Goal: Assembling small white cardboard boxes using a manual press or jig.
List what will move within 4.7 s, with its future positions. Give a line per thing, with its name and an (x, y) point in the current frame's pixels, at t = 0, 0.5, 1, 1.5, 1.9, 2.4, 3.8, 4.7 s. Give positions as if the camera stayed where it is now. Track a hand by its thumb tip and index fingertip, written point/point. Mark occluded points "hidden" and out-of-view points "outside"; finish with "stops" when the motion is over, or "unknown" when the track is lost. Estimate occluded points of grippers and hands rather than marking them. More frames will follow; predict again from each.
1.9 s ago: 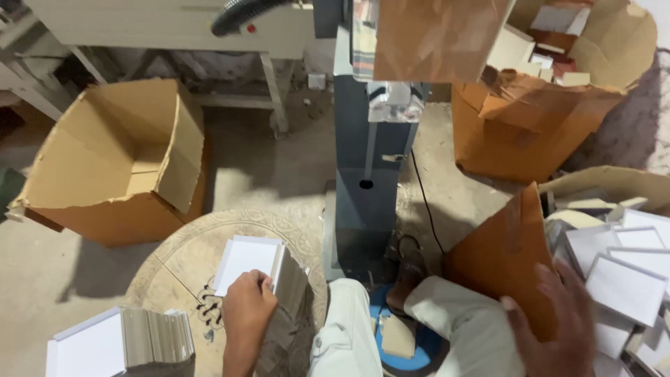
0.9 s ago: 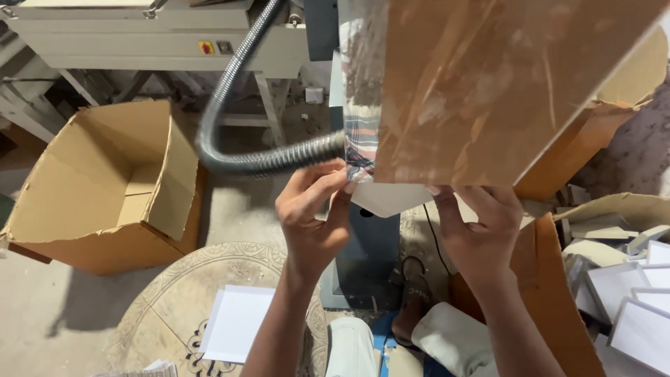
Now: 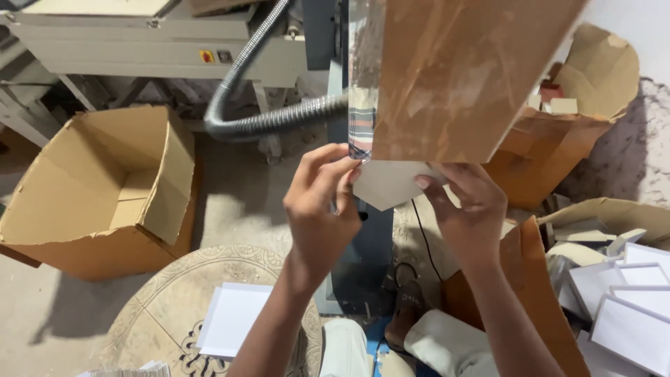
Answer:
small white cardboard box: (389, 179) (378, 170) (382, 172) (383, 172) (396, 278) outside outside hidden
left hand: (350, 168)/(352, 158) (338, 159)/(346, 147) (339, 163)/(343, 142) (341, 171)/(345, 150) (370, 366)/(323, 208) outside/(335, 311) outside/(352, 345) (276, 350)/(254, 339)
right hand: (420, 183)/(430, 159) (417, 170)/(421, 153) (413, 175)/(429, 154) (416, 172)/(424, 153) (428, 313)/(425, 308) outside/(519, 289) outside/(541, 332) outside

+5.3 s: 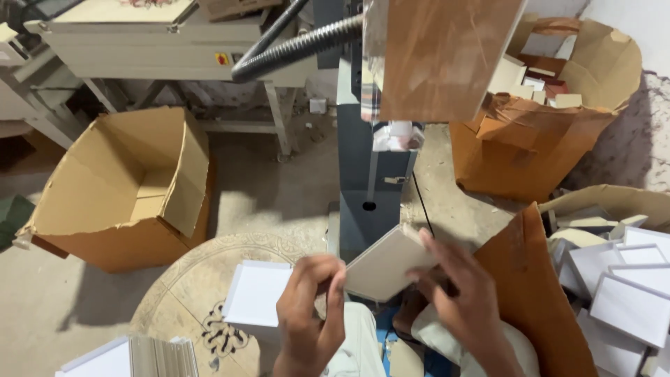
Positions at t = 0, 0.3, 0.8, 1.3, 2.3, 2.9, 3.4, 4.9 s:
small white cardboard box: (387, 264) (394, 157) (393, 155) (387, 155) (399, 149) (391, 152) (406, 255) hidden
left hand: (338, 274)/(335, 267) (357, 151)/(357, 128) (361, 147)/(370, 134) (347, 151)/(354, 133) (372, 151)/(379, 141) (350, 156)/(360, 129) (370, 323)/(346, 193) (278, 308)/(266, 314)
right hand: (413, 279)/(423, 234) (416, 159)/(430, 127) (426, 162)/(431, 144) (422, 155)/(423, 136) (419, 163)/(420, 141) (422, 154)/(427, 129) (428, 306)/(426, 303) unknown

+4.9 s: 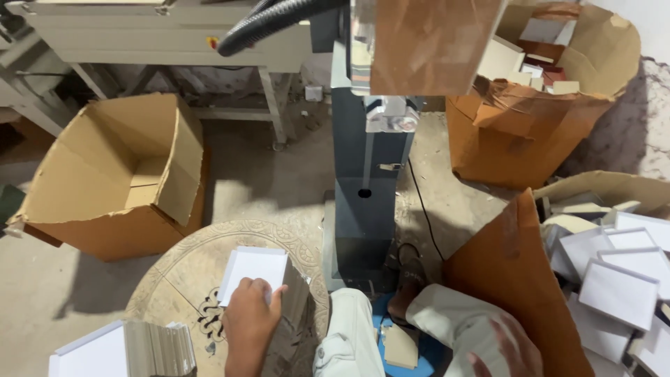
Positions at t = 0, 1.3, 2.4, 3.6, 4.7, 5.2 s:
small white cardboard box: (254, 276) (399, 139) (400, 123) (391, 133) (406, 261) (420, 283)
left hand: (279, 284)/(268, 290) (364, 131)/(375, 107) (369, 125)/(375, 107) (356, 124)/(368, 102) (376, 343)/(350, 209) (393, 375)/(371, 230)

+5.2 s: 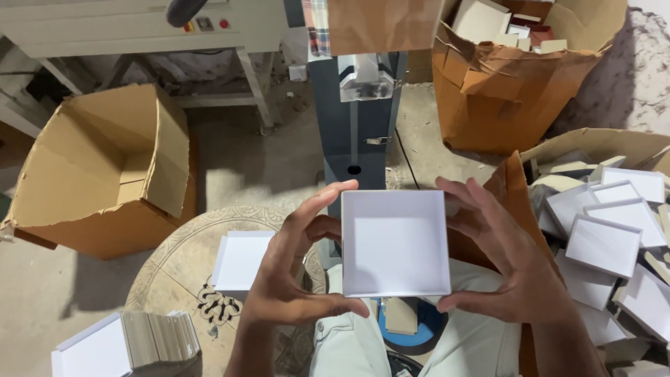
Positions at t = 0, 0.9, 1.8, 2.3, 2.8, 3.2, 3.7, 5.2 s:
small white cardboard box: (396, 242) (401, 258) (397, 259) (475, 233) hidden hidden hidden hidden
small white cardboard box: (244, 260) (244, 260) (244, 260) (244, 260) (248, 255) (246, 252) (245, 249) (362, 93)
left hand: (368, 323)/(336, 190) (371, 336)/(336, 210) (364, 331)/(344, 222) (343, 269)/(314, 213) (276, 263)/(270, 265) (270, 260)/(266, 260) (272, 248)/(265, 257) (332, 81)/(330, 69)
right hand: (442, 308)/(471, 180) (447, 332)/(480, 199) (438, 329)/(450, 203) (469, 305)/(501, 216) (531, 308)/(559, 289) (479, 281)/(484, 264) (466, 283)/(467, 272) (387, 95)/(394, 74)

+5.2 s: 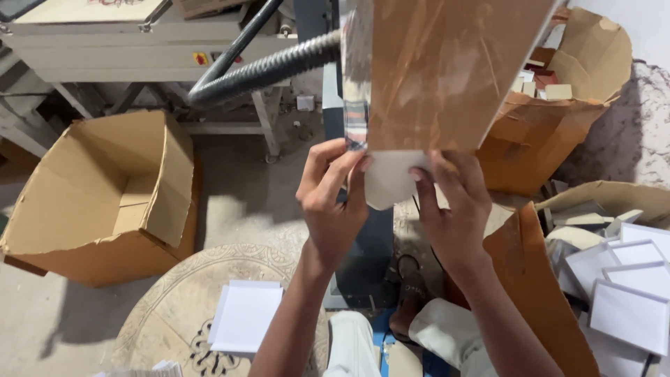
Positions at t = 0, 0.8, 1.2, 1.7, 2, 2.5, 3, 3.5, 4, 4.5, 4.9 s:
small white cardboard box: (394, 174) (392, 175) (394, 183) (394, 186) (396, 183) (389, 178) (417, 241) outside outside hidden hidden
small white cardboard box: (247, 316) (247, 316) (247, 316) (247, 316) (247, 316) (247, 316) (247, 316) (247, 316) (247, 316) (246, 323) (388, 247)
left hand: (359, 158)/(359, 147) (351, 168)/(361, 152) (352, 169)/(361, 155) (350, 171)/(361, 155) (358, 176)/(365, 164) (343, 171)/(354, 152) (378, 287)/(345, 177) outside/(355, 315) outside/(355, 299) (271, 336)/(266, 338) (352, 241)/(348, 230)
right hand: (418, 172)/(429, 152) (428, 172)/(435, 151) (423, 172)/(427, 151) (423, 174)/(423, 153) (421, 178)/(423, 154) (421, 173)/(424, 149) (445, 262)/(442, 249) outside/(499, 316) outside/(557, 303) (539, 371)/(593, 335) (409, 250)/(419, 213)

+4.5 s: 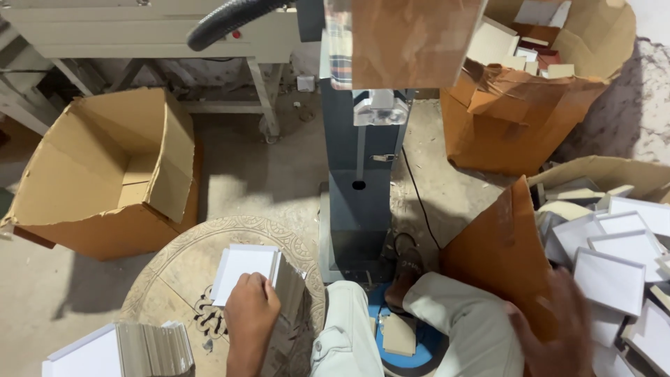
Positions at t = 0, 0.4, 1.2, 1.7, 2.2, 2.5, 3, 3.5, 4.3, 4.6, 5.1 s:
small white cardboard box: (246, 274) (371, 187) (377, 124) (365, 124) (374, 131) (384, 124) (372, 131) (405, 254) hidden hidden hidden
small white cardboard box: hidden (246, 273) (246, 273) (246, 273) (246, 273) (246, 273) (246, 273) (246, 273) (318, 251) (373, 143) (369, 129)
left hand: (270, 286)/(265, 288) (339, 183)/(335, 171) (352, 129)/(358, 114) (334, 127)/(338, 102) (341, 127)/(344, 110) (356, 131)/(361, 123) (340, 124)/(345, 107) (343, 147)/(334, 138) (296, 258)/(293, 257) (338, 140)/(332, 119) (333, 122)/(343, 104)
right hand: (510, 307)/(558, 273) (392, 194)/(400, 159) (398, 137)/(412, 122) (400, 128)/(419, 105) (408, 129)/(413, 116) (399, 134)/(408, 106) (400, 134)/(405, 112) (419, 142)/(418, 128) (400, 244)/(397, 221) (395, 159)/(399, 126) (401, 126)/(403, 103)

